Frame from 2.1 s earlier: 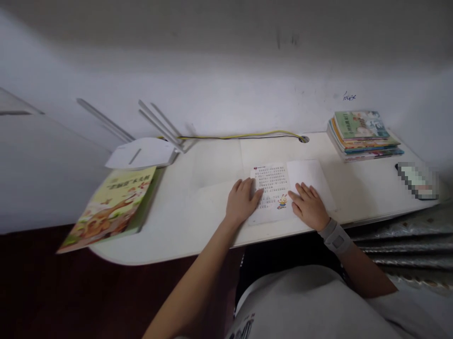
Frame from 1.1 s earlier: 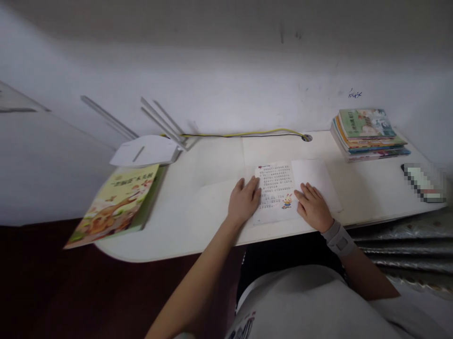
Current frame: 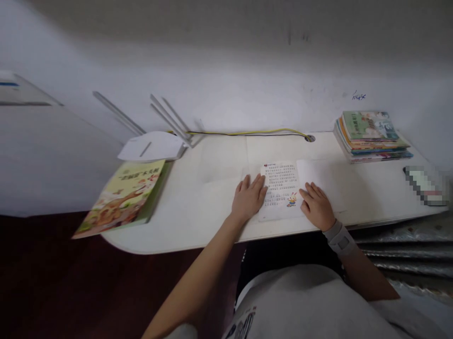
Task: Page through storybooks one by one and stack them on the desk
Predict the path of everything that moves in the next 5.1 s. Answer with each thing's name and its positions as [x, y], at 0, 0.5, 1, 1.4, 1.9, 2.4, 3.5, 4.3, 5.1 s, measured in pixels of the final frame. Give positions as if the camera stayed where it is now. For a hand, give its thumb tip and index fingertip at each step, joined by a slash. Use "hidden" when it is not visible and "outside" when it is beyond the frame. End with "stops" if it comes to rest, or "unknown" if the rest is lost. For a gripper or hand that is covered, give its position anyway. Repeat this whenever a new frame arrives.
blue storybook: [299, 189] [300, 189] [304, 186] [307, 186] [303, 187] [314, 187] [316, 187] [319, 187] [324, 185]
clear plastic book cover: [296, 190] [296, 190] [296, 190] [296, 190] [296, 190] [301, 189] [304, 188] hidden [305, 187]
left hand: [265, 189]/[264, 177] [266, 179]/[266, 171] [307, 164]/[310, 154] [290, 178]/[283, 161] [274, 173]/[265, 159] [278, 185]/[272, 173] [285, 194]/[281, 180] unknown
right hand: [305, 201]/[299, 192] [299, 202]/[299, 190] [344, 174]/[332, 162] [336, 194]/[335, 182] [313, 191]/[311, 171] [287, 202]/[284, 182] [293, 203]/[291, 183] [296, 203]/[295, 181] [305, 199]/[303, 180]

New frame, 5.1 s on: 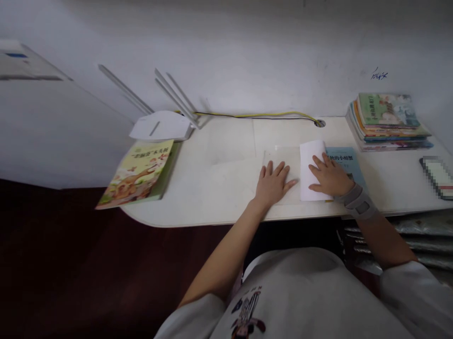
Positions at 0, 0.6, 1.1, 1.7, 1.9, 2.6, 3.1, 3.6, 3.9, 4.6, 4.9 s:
left hand: [295, 182]/[289, 167] [296, 183]/[288, 166] [297, 181]/[283, 165] [302, 167]/[291, 155] [301, 167]/[291, 155] [301, 167]/[292, 155] [334, 203]/[326, 174] [330, 205]/[326, 180] [327, 204]/[324, 180] [323, 205]/[321, 181] [320, 204]/[319, 181]
right hand: [310, 186]/[309, 167] [301, 178]/[305, 166] [304, 168]/[310, 152] [301, 167]/[306, 158] [300, 168]/[304, 159] [312, 154]/[311, 144] [316, 161]/[311, 149] [316, 163]/[311, 151] [315, 164]/[309, 153] [313, 167]/[309, 156] [315, 163]/[310, 150]

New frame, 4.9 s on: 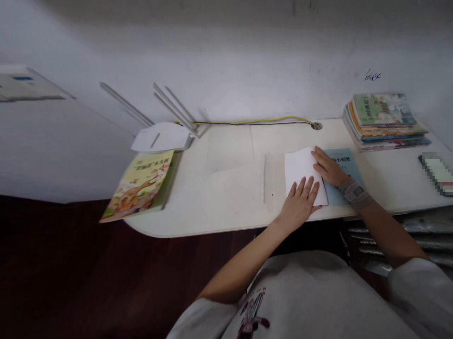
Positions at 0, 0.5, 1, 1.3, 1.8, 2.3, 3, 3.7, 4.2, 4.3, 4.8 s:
blue storybook: [323, 177] [322, 177] [321, 178] [321, 177] [321, 177] [321, 177] [319, 177] [320, 179] [314, 181] [315, 177] [313, 177]
clear plastic book cover: [311, 179] [311, 179] [311, 179] [311, 179] [311, 179] [311, 179] [311, 179] [314, 181] [311, 171] stops
left hand: [321, 207]/[318, 183] [318, 207]/[315, 185] [317, 207]/[315, 185] [317, 207]/[314, 186] [323, 209]/[328, 193] [330, 201]/[324, 185] [326, 202]/[323, 186] [262, 178]/[263, 163] [300, 186]/[300, 156] [311, 182]/[309, 154] [282, 163]/[263, 145]
right hand: [314, 166]/[309, 153] [311, 171]/[307, 157] [310, 171]/[306, 158] [311, 172]/[306, 158] [310, 169]/[306, 155] [314, 166]/[308, 157] [310, 169]/[307, 159] [307, 214]/[312, 185] unknown

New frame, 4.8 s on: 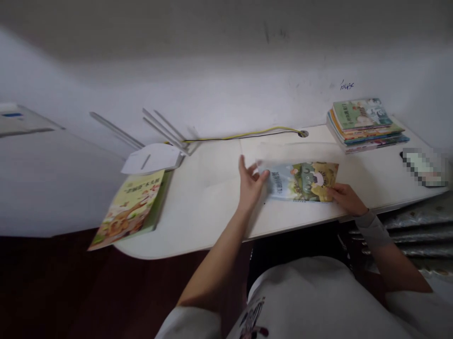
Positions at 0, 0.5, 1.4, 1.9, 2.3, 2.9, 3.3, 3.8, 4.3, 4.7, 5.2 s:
clear plastic book cover: [301, 174] [302, 177] [302, 179] [296, 179] stops
left hand: [269, 171]/[251, 156] [279, 182]/[277, 177] [272, 168]/[267, 171] [266, 164]/[265, 162] [302, 178]/[292, 165] [294, 184]/[290, 170] [289, 180]/[280, 168] [296, 187]/[291, 169] [275, 179]/[261, 171] [267, 170]/[260, 159] [270, 169]/[268, 168]
right hand: [325, 189]/[327, 198] [327, 183]/[326, 186] [320, 159]/[323, 165] [315, 157]/[313, 155] [315, 158]/[311, 152] [292, 182]/[291, 168] [296, 176]/[296, 164] [287, 186]/[287, 168] [308, 175]/[308, 163] [309, 169]/[307, 163] [314, 161]/[312, 160]

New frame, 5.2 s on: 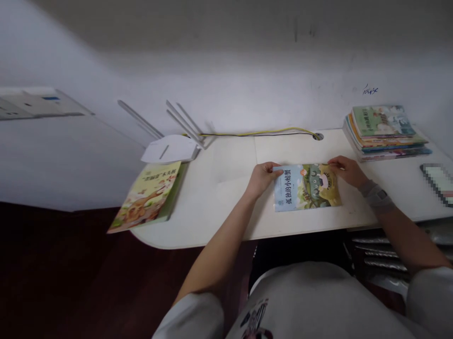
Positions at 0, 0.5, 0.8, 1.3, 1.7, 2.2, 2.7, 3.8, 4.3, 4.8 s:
blue storybook: [306, 186] [307, 187] [306, 188] [307, 187] [307, 187] [305, 188] [308, 188] [357, 129] [382, 115] [385, 116]
clear plastic book cover: [306, 186] [307, 187] [306, 188] [307, 187] [307, 187] [305, 188] [308, 188] [357, 129] [382, 115] [385, 116]
left hand: [284, 172]/[282, 170] [286, 169]/[281, 175] [285, 169]/[280, 165] [313, 179]/[308, 168] [305, 180]/[299, 167] [287, 173]/[284, 170] [288, 163]/[284, 170] [321, 136]/[320, 134] [354, 118]/[355, 119] [354, 116]/[349, 111]
right hand: [330, 167]/[327, 165] [323, 164]/[330, 170] [323, 166]/[330, 173] [329, 159]/[333, 165] [312, 183]/[311, 169] [314, 184]/[315, 169] [315, 183]/[314, 169] [339, 170]/[334, 167] stops

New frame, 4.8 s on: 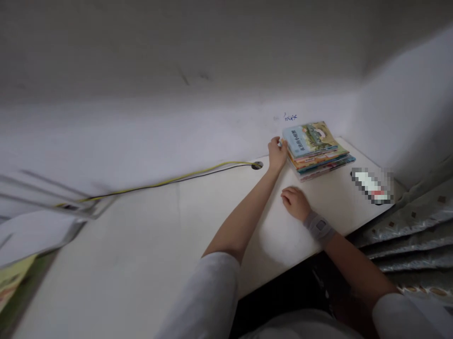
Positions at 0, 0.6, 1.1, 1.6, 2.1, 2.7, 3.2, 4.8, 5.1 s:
yellow-green storybook: [13, 287] [13, 287] [13, 287] [13, 287] [13, 287] [13, 287] [13, 287] [102, 221] [227, 224]
clear plastic book cover: hidden [130, 239] [137, 238] [137, 240] [169, 233] [220, 227] [242, 239] [238, 238] [238, 238]
left hand: [283, 142]/[280, 138] [170, 231]/[158, 219] [131, 247]/[114, 247] [137, 241]/[105, 241] [153, 239]/[149, 225] [196, 219]/[193, 202] [244, 248]/[229, 226] outside [177, 243]/[188, 229]
right hand: [284, 197]/[280, 199] [287, 204]/[283, 199] [288, 203]/[285, 198] [286, 205]/[282, 201] [279, 211]/[276, 203] [257, 225]/[255, 205] [271, 250]/[267, 231] [255, 263]/[250, 245] [256, 261]/[251, 246]

